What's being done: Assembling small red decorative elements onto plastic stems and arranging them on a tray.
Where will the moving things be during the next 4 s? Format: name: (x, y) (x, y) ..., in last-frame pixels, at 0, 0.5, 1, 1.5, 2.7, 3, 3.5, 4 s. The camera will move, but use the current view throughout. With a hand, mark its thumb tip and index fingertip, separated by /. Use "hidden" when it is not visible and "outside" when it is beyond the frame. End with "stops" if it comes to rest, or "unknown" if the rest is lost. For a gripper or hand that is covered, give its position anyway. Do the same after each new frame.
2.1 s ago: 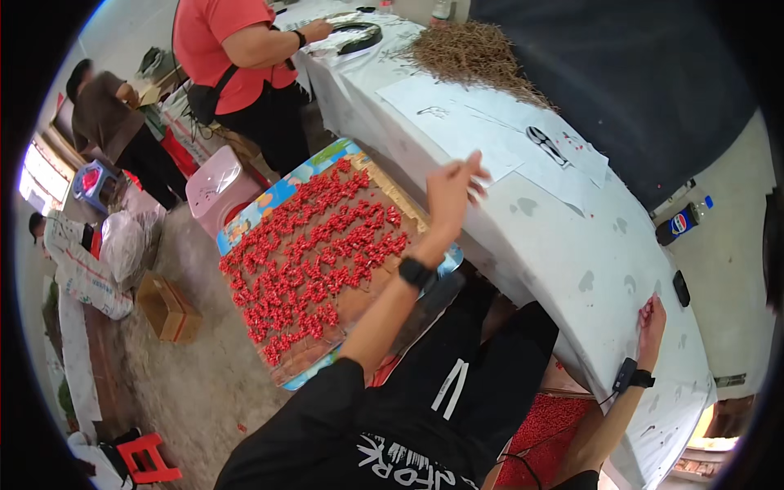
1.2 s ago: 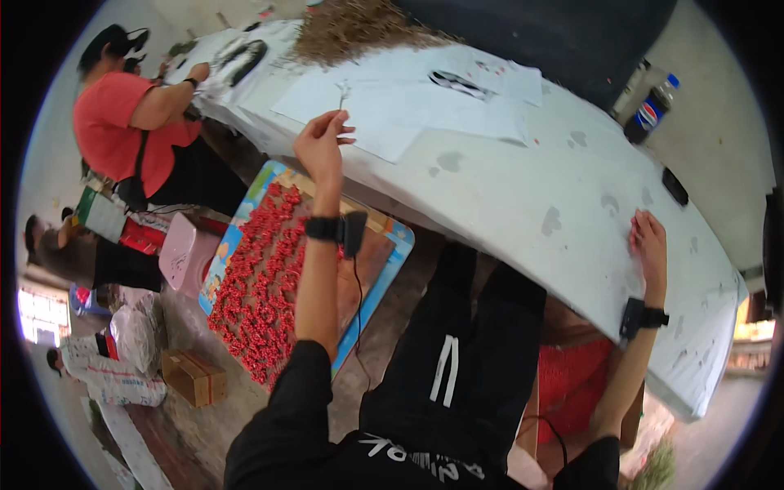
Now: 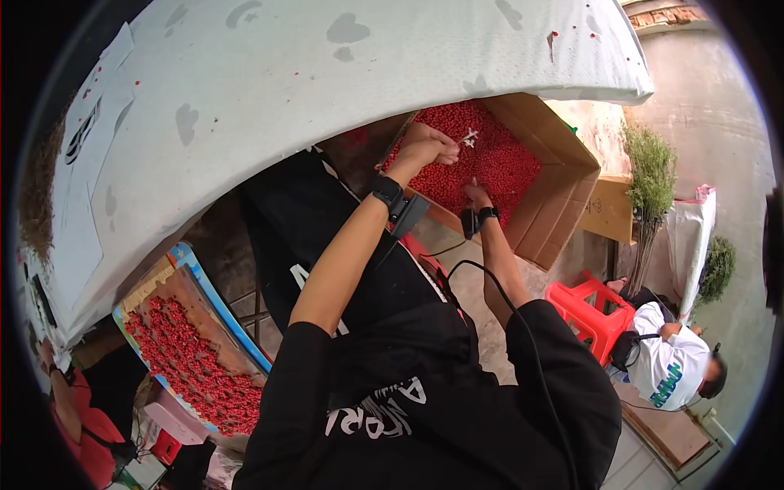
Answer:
small branched plastic stem: (468, 138) (478, 143) (479, 152) (475, 146) (481, 150) (467, 140) (475, 143) (485, 146)
small white scoop bowl: (477, 181) (510, 165) (521, 146) (484, 171) (493, 174) (506, 157) (527, 138) (502, 181)
left hand: (469, 147)/(469, 148) (461, 149)/(462, 150) (461, 151)/(461, 156) (460, 151)/(458, 160) (467, 152)/(467, 161) (458, 149)/(456, 154) (464, 150)/(461, 152) (468, 152)/(466, 155)
right hand: (470, 181)/(473, 180) (511, 172)/(523, 166) (526, 158)/(541, 151) (484, 182)/(488, 169) (493, 186)/(493, 176) (511, 171)/(521, 154) (526, 154)/(553, 140) (495, 187)/(497, 176)

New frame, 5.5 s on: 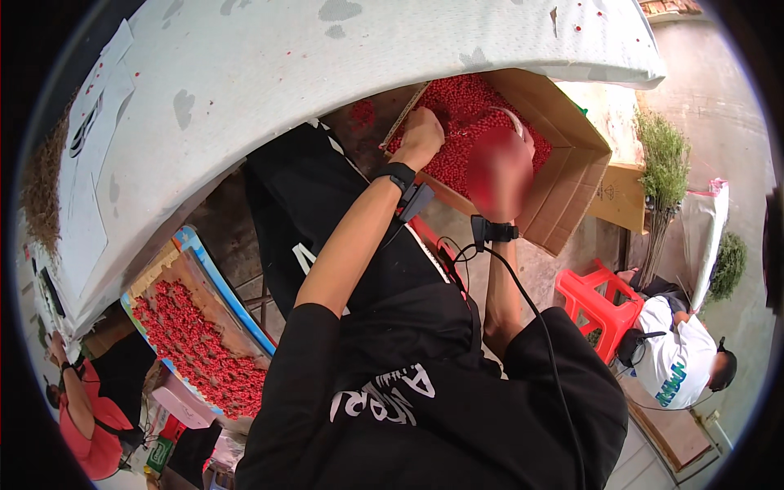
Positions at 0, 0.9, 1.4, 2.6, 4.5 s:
small branched plastic stem: hidden (472, 127) (483, 126) (231, 320) (216, 390)
small white scoop bowl: (508, 124) (490, 164) (492, 167) hidden (494, 172)
left hand: (441, 131)/(440, 135) (463, 133)/(461, 135) (463, 126)/(465, 127) (250, 327)/(251, 319) (108, 287)/(112, 276)
right hand: (510, 148)/(524, 130) (490, 170)/(503, 163) (487, 172)/(497, 170) (457, 138)/(462, 136) outside/(524, 13)

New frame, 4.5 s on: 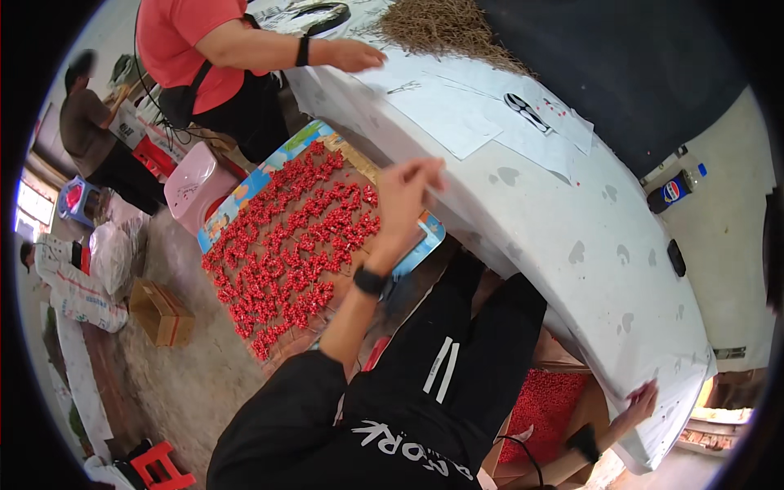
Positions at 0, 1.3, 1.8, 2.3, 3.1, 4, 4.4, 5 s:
small branched plastic stem: (404, 88) (400, 83) (598, 263) (590, 410) (572, 403) (567, 400) stops
small white scoop bowl: (523, 434) (523, 434) (523, 434) (523, 434) (515, 426) (584, 423) (520, 428) (562, 424)
left hand: (439, 166)/(441, 169) (388, 81)/(387, 82) (551, 273)/(558, 276) (558, 407)/(558, 413) (556, 391)/(551, 396) (553, 392)/(547, 396) (551, 394)/(545, 396) (548, 397)/(544, 396)
right hand: (656, 383)/(644, 387) (648, 339)/(662, 326) (644, 382)/(656, 375) (550, 440)/(553, 440) (511, 424)/(520, 419) (570, 421)/(580, 436) (511, 424)/(517, 431) (549, 427)/(565, 429)

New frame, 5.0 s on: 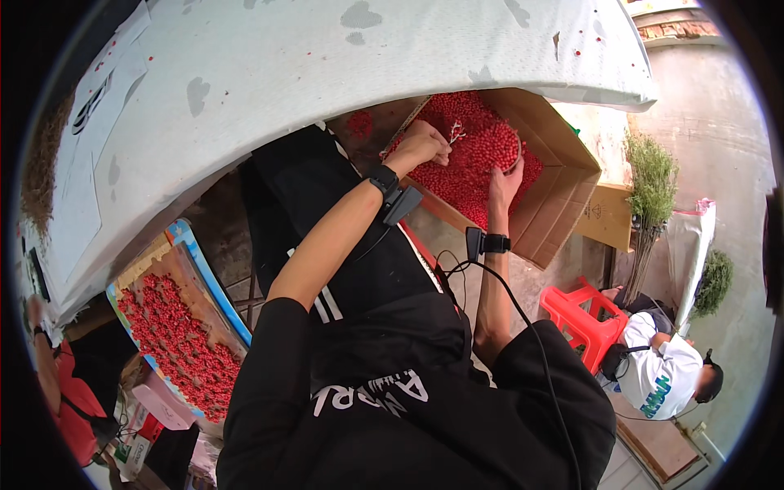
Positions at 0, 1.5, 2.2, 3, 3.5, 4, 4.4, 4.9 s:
small branched plastic stem: (457, 131) hidden (465, 126) (465, 133) (465, 137) (464, 136) (464, 135) (478, 138)
small white scoop bowl: (501, 148) (509, 134) (487, 181) (513, 132) (483, 178) (501, 143) (511, 133) (486, 179)
right hand: (496, 161)/(513, 145) (500, 144)/(527, 136) (483, 185)/(501, 180) (500, 142)/(532, 142) (477, 178)/(492, 178) (499, 154)/(518, 145) (503, 142)/(530, 137) (483, 186)/(503, 182)

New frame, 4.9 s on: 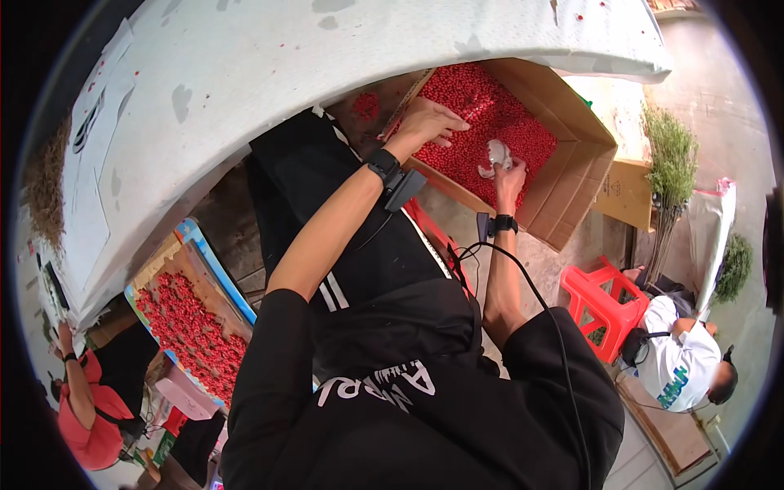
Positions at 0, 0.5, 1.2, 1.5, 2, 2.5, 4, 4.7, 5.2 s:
small branched plastic stem: (483, 114) (489, 112) (480, 106) (469, 124) (217, 314) (234, 333) (231, 330) (231, 330) hidden
small branched plastic stem: hidden hidden hidden hidden hidden hidden hidden (79, 264) (85, 244)
left hand: (468, 126)/(461, 128) (476, 127)/(470, 128) (480, 116)/(472, 118) (469, 145)/(463, 151) (239, 320)/(243, 313) (247, 331)/(252, 326) (233, 330)/(237, 332) (91, 265)/(89, 272) (86, 259)/(86, 258)
right hand: (496, 163)/(516, 159) (487, 167)/(501, 166) (497, 149)/(504, 141) (488, 157)/(490, 148) (452, 48)/(441, 43) (269, 44)/(259, 47) (308, 25)/(297, 31) outside outside

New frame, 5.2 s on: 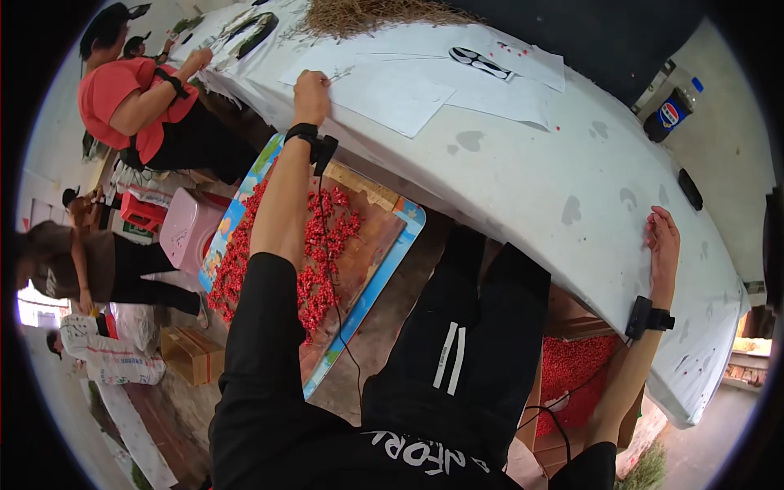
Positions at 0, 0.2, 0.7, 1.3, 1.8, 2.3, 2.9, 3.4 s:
small branched plastic stem: (339, 75) (390, 113) (590, 340) (607, 372) (585, 352) (584, 361) (582, 371) hidden
small white scoop bowl: (557, 402) (557, 402) (557, 402) (544, 395) (562, 376) (607, 384) (553, 386) (597, 391)
left hand: (324, 80)/(324, 79) (323, 82)/(328, 77) (562, 335)/(570, 334) (593, 372)/(590, 370) (574, 352)/(571, 352) (574, 361)/(573, 359) (576, 360)/(576, 357) (574, 350)/(574, 348)
right hand: (658, 214)/(652, 206) (658, 215)/(654, 207) (624, 384)/(620, 372) (546, 393)/(544, 393) (563, 386)/(571, 381) (603, 391)/(614, 395) (550, 389)/(558, 380) (595, 405)/(610, 399)

